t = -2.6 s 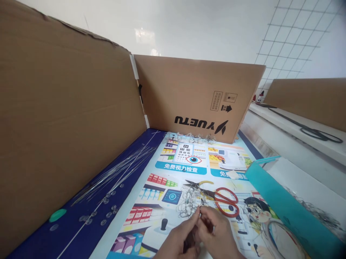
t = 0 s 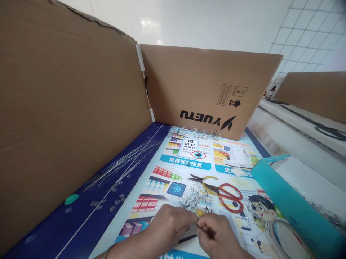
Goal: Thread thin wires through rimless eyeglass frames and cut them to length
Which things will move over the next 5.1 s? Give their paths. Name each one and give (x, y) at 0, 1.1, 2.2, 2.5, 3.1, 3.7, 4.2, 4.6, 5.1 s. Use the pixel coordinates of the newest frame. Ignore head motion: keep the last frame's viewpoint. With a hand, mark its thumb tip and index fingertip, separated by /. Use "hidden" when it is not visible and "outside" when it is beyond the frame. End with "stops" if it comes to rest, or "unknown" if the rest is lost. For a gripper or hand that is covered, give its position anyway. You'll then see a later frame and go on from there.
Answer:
small bent wire piece with black tip: (197, 225) (195, 213) (197, 211) (198, 210) (196, 214) (198, 220) (196, 219) (196, 219) (195, 217)
left hand: (187, 220)/(189, 232) (188, 216)/(192, 218) (187, 217)/(193, 218) (187, 217)/(191, 221) (186, 217)/(192, 221) (191, 226)/(194, 224) (187, 223)/(193, 229) (186, 221)/(190, 226) (186, 220)/(188, 225)
right hand: (202, 231)/(201, 237) (207, 220)/(197, 214) (207, 216)/(202, 210) (207, 213)/(203, 210) (208, 217)/(200, 213) (207, 220)/(204, 225) (205, 221)/(199, 227) (201, 223)/(196, 216) (202, 224)/(198, 215)

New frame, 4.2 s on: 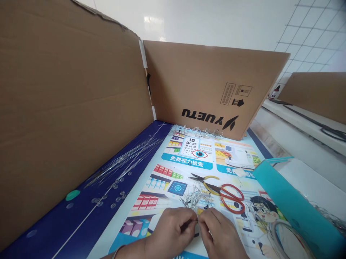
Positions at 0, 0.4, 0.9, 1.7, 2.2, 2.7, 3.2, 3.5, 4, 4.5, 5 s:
small bent wire piece with black tip: (197, 219) (197, 220) (196, 217) (197, 215) (197, 215) (196, 211) (195, 210) (195, 209) (195, 213) (198, 216) (200, 217)
left hand: (188, 222)/(194, 229) (187, 221)/(191, 226) (187, 220)/(190, 225) (190, 218)/(191, 226) (192, 214)/(192, 225) (192, 207)/(195, 221) (191, 208)/(195, 219) (192, 210)/(194, 221) (190, 208)/(190, 218) (193, 217)/(192, 221) (197, 223)/(197, 229)
right hand: (206, 221)/(201, 227) (203, 223)/(198, 217) (203, 224)/(199, 215) (208, 221)/(201, 215) (206, 218)/(200, 217) (205, 215)/(199, 214) (203, 214)/(198, 214) (202, 215)/(197, 214) (201, 216)/(200, 223) (203, 215)/(204, 218) (208, 215)/(207, 218)

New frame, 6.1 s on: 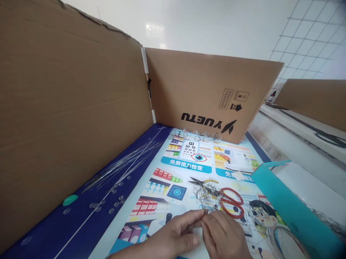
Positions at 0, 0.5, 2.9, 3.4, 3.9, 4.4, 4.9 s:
small bent wire piece with black tip: (206, 212) (205, 209) (197, 225) (194, 225) (187, 224) (195, 214) hidden
tangled bunch of silver wire pieces: (204, 197) (204, 197) (204, 197) (204, 197) (204, 197) (204, 197) (195, 204)
left hand: (202, 242)/(211, 213) (195, 252)/(208, 208) (199, 238)/(196, 248) (195, 237)/(195, 246) unknown
right hand: (208, 222)/(204, 223) (210, 216)/(208, 212) (203, 227)/(197, 211) (203, 229)/(195, 211) (201, 234)/(194, 215) (203, 226)/(199, 204) (206, 218)/(201, 209)

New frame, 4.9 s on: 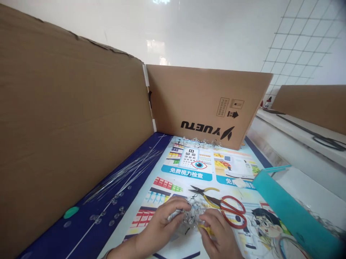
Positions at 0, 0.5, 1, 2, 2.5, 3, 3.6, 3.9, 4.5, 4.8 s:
tangled bunch of silver wire pieces: (194, 213) (190, 216) (193, 213) (193, 215) (190, 218) (194, 215) (191, 204) (188, 204) (190, 200) (194, 202)
left hand: (183, 214)/(190, 210) (184, 219)/(189, 212) (182, 222)/(185, 224) (186, 226)/(192, 224) (190, 221)/(193, 219) (192, 222)/(193, 226) (184, 212)/(186, 218) (183, 207)/(178, 205) (184, 216)/(185, 214) (182, 218)/(185, 216)
right hand: (206, 228)/(200, 219) (200, 233)/(201, 220) (203, 223)/(203, 215) (205, 219)/(202, 221) (199, 224)/(200, 234) (204, 217)/(202, 225) (198, 215)/(194, 219) (188, 217)/(187, 221) (194, 214)/(191, 212) (192, 220)/(190, 218)

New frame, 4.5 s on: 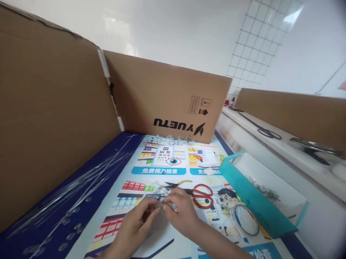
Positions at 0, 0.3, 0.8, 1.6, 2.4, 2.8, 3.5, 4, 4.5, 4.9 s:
left hand: (158, 210)/(159, 208) (156, 213)/(160, 210) (155, 210)/(158, 205) (158, 211)/(159, 204) (160, 214)/(163, 209) (160, 217)/(167, 220) (168, 218)/(169, 223) (163, 221)/(162, 228) (167, 220)/(166, 229) (163, 221)/(163, 229)
right hand: (168, 206)/(165, 205) (166, 212)/(164, 211) (240, 188)/(235, 187) unknown

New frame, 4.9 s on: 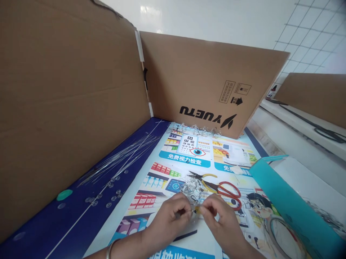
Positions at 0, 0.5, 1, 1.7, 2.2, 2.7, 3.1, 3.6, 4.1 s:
small wire piece with black sleeve: (194, 212) (194, 212) (195, 218) (197, 215) (197, 221) (197, 220) (198, 215) (199, 216) (198, 219)
left hand: (189, 213)/(189, 221) (187, 216)/(189, 224) (192, 217)/(189, 228) (195, 214)/(195, 218) (190, 218)/(190, 228) (196, 212)/(192, 221) (194, 213)/(192, 222) (195, 209)/(198, 211) (194, 218)/(200, 221)
right hand: (204, 207)/(206, 216) (201, 214)/(196, 210) (202, 218)/(197, 224) (204, 220)/(203, 221) (207, 226)/(204, 229) (202, 223)/(204, 226) (203, 216)/(204, 220) (205, 221)/(205, 222) (205, 223)/(203, 226)

